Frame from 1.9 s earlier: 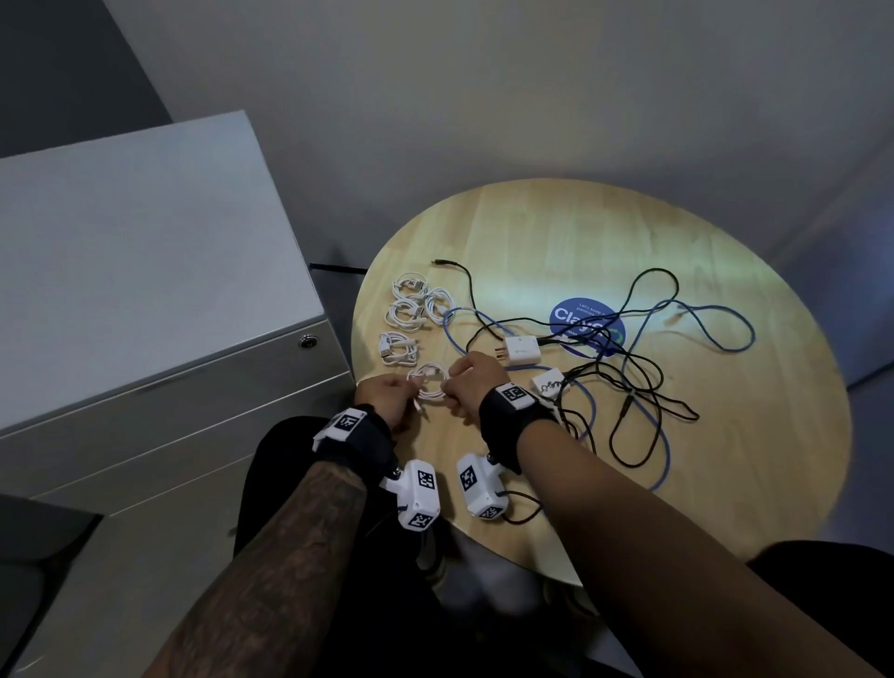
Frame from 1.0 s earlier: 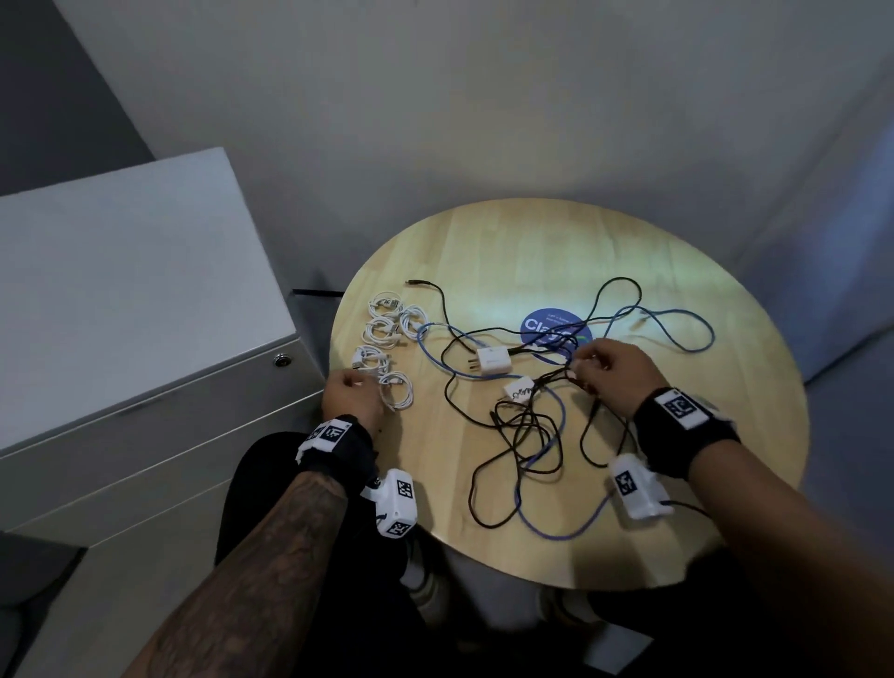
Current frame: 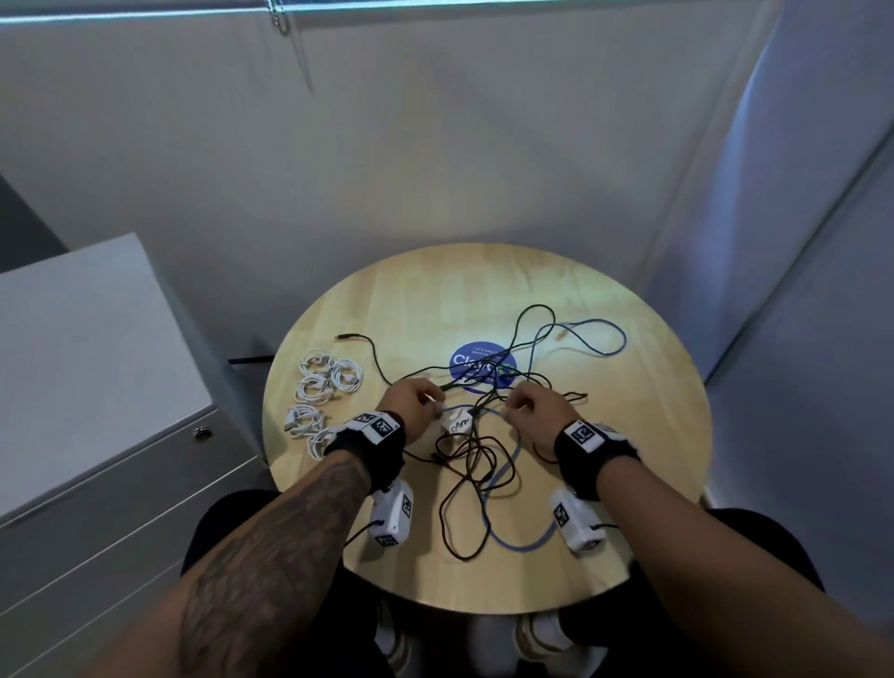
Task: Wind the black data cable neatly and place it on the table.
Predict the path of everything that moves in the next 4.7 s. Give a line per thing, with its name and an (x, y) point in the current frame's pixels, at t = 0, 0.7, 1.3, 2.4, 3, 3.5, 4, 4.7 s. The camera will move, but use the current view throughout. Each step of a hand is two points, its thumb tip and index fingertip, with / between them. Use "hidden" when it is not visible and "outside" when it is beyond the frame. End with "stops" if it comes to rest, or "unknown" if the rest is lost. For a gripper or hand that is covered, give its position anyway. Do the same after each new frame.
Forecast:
black cable with white charger: (485, 396) (483, 363) (487, 230) (477, 251) (533, 240) (557, 202) (510, 205) (477, 257)
black cable with white charger: (472, 454) (459, 404) (501, 370) (457, 399) stops
left hand: (438, 405)/(444, 405) (445, 374)/(442, 382) (469, 261)/(478, 274) (447, 196)/(461, 204) (520, 370)/(514, 344) (514, 352)/(517, 380) (359, 250)/(354, 280) (267, 221)/(277, 241)
right hand: (504, 412)/(509, 412) (514, 349)/(511, 331) (533, 258)/(524, 243) (574, 176)/(584, 190) (552, 106)/(551, 115) outside (719, 140)/(726, 125) (668, 289)/(665, 280)

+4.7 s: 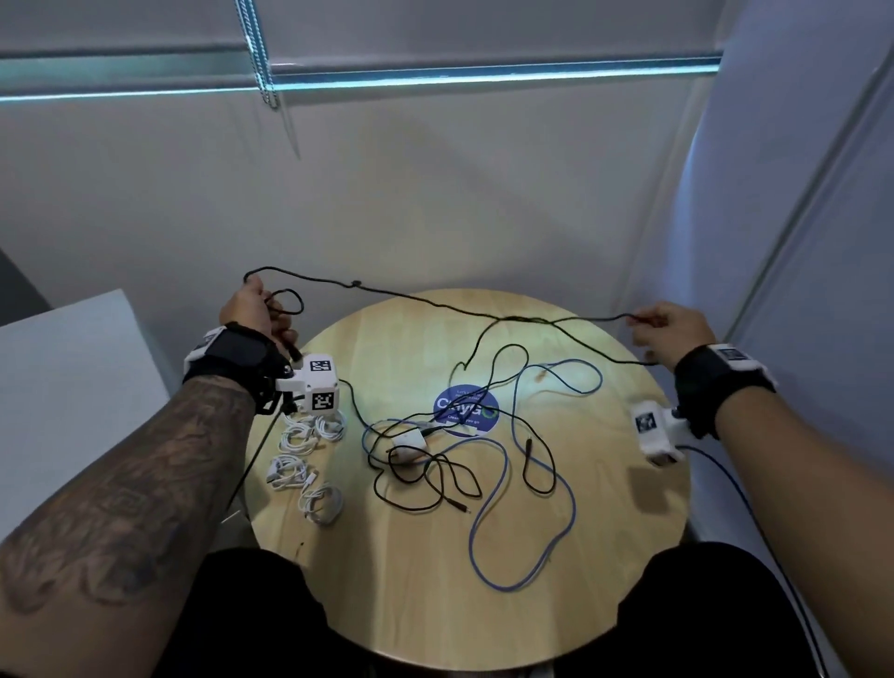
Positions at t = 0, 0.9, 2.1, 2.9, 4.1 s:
black cable with white charger: (454, 308) (425, 350) (495, 272) (486, 250) (478, 281)
left hand: (255, 279)/(264, 298) (249, 239)/(262, 264) (412, 275)/(391, 307) (409, 253)/(409, 283) (383, 309)/(392, 325)
right hand: (632, 333)/(629, 324) (586, 371)/(589, 376) (590, 270)/(586, 288) (594, 330)/(594, 336) (570, 274)/(571, 302)

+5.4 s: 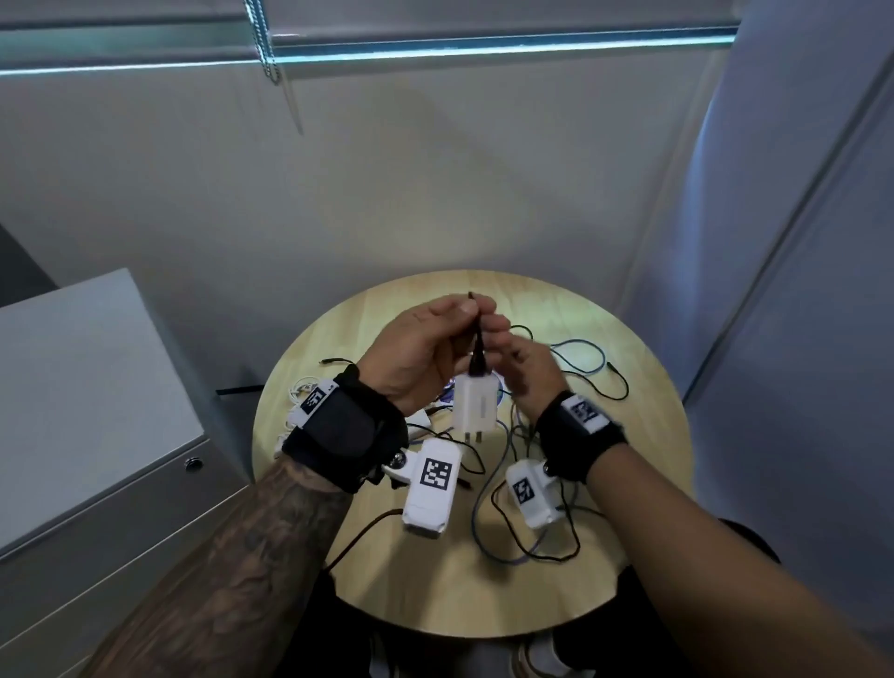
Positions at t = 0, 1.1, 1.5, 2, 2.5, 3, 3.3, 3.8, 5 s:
black cable with white charger: (478, 343) (470, 415) (424, 424) (436, 426) (441, 429) (438, 422) (420, 398) (422, 405) (412, 387)
left hand: (473, 310)/(493, 313) (465, 416)/(486, 429) (404, 387)/(411, 378) (428, 396)/(443, 397) (423, 422)/(408, 453) (432, 405)/(442, 413) (406, 373)/(413, 363) (421, 390)/(434, 390) (401, 360)/(420, 359)
right hand: (483, 345)/(480, 365) (496, 381)/(489, 389) (444, 482)/(455, 501) (463, 445)/(463, 454) (489, 420)/(496, 413) (476, 399)/(487, 429) (441, 460)/(439, 476) (465, 420)/(461, 423) (464, 448)/(468, 449)

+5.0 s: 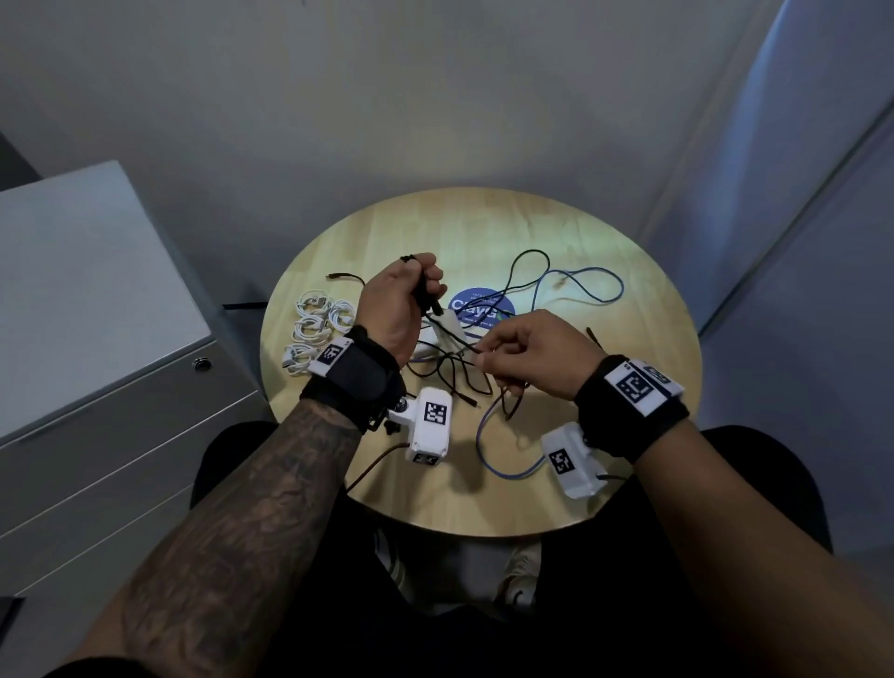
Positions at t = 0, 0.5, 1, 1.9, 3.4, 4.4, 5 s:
black cable with white charger: (426, 296) (462, 287) (406, 280) (410, 266) (458, 283) (447, 316) (454, 313)
left hand: (415, 269)/(435, 267) (461, 269)/(459, 305) (380, 266)/(390, 294) (400, 238)/(409, 229) (456, 263)/(474, 280) (449, 290)/(466, 314) (442, 273)/(426, 313)
right hand: (478, 359)/(481, 361) (500, 315)/(497, 283) (520, 304)/(526, 304) (455, 336)/(461, 362) (497, 242)/(491, 252) (489, 276)/(481, 284) (466, 329)/(462, 333)

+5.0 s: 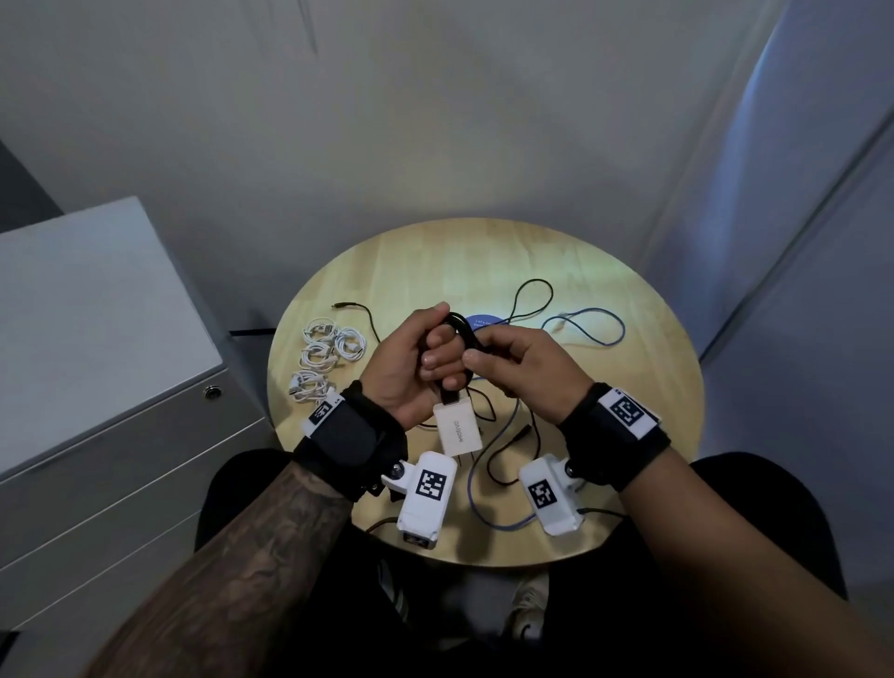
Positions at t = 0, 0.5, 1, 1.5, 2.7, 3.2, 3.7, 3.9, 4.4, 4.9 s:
black cable with white charger: (460, 343) (467, 358) (450, 347) (466, 357) (470, 351) (464, 356) (463, 360) (472, 366) (454, 350) (466, 346)
left hand: (448, 305)/(432, 344) (464, 312)/(459, 354) (436, 304)/(420, 334) (452, 313)/(438, 345) (442, 313)/(449, 356) (457, 333)/(461, 349) (462, 331)/(456, 350) (463, 337)/(450, 353) (441, 323)/(449, 333) (455, 312)/(463, 329)
right hand: (471, 358)/(467, 362) (469, 368)/(488, 370) (491, 372)/(479, 363) (498, 332)/(499, 317) (448, 375)/(467, 357) (463, 347)/(470, 346) (473, 320)/(464, 309) (482, 313)/(472, 316) (517, 282)/(532, 271) (489, 339)/(485, 331)

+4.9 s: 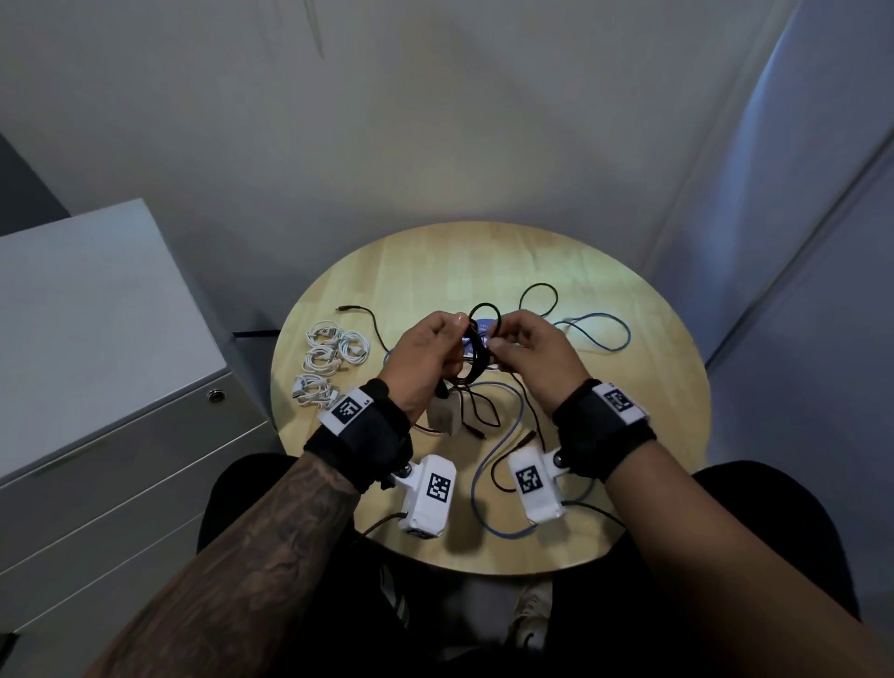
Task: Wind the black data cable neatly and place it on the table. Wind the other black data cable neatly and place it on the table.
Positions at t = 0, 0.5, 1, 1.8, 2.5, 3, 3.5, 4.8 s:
black cable with white charger: (472, 352) (479, 363) (422, 332) (425, 341) (381, 453) (397, 456) stops
coiled white cable: (342, 411) (342, 411) (342, 411) (342, 411) (342, 411) (348, 419) (387, 362) (503, 337)
left hand: (460, 318)/(468, 335) (464, 332)/(476, 338) (400, 294)/(398, 303) (428, 330)/(431, 320) (383, 435)/(377, 435) (342, 393)/(334, 380) (358, 355)/(358, 355) (460, 295)/(470, 293)
right hand: (495, 345)/(490, 338) (478, 348)/(462, 336) (451, 363)/(459, 377) (457, 340)/(449, 347) (507, 435)/(507, 423) (524, 418)/(524, 404) (480, 379)/(477, 358) (516, 305)/(502, 323)

